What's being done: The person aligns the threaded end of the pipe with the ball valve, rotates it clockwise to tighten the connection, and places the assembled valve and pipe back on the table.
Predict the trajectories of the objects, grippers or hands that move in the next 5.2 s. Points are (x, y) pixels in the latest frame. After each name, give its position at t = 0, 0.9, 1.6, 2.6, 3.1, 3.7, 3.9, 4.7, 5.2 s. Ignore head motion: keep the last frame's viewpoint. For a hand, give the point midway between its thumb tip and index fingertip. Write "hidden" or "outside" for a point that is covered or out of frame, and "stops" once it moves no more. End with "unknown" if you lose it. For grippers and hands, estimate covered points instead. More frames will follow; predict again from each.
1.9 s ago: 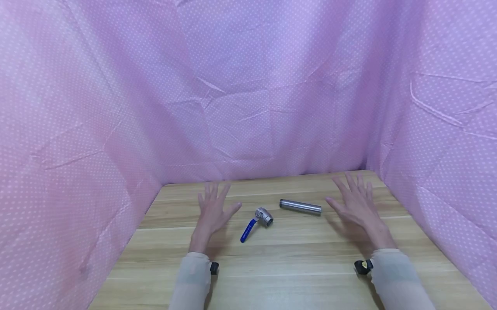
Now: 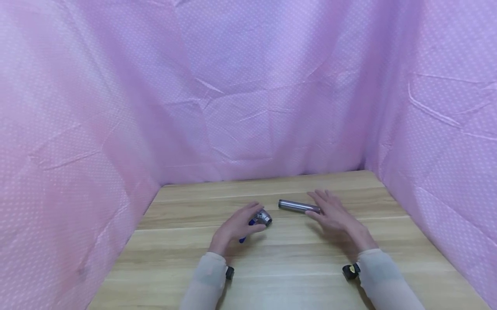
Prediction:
metal ball valve with blue handle: (262, 217) (262, 217) (260, 219) (258, 221) (260, 216) (258, 202) (257, 198) (261, 195) (255, 194)
threaded steel pipe: (300, 208) (300, 208) (298, 211) (297, 211) (297, 207) (299, 192) (300, 189) (299, 187) (296, 189)
left hand: (263, 218) (267, 221) (263, 222) (262, 225) (264, 218) (261, 202) (259, 197) (261, 194) (258, 193)
right hand: (308, 203) (305, 212) (308, 216) (307, 215) (307, 207) (313, 192) stops

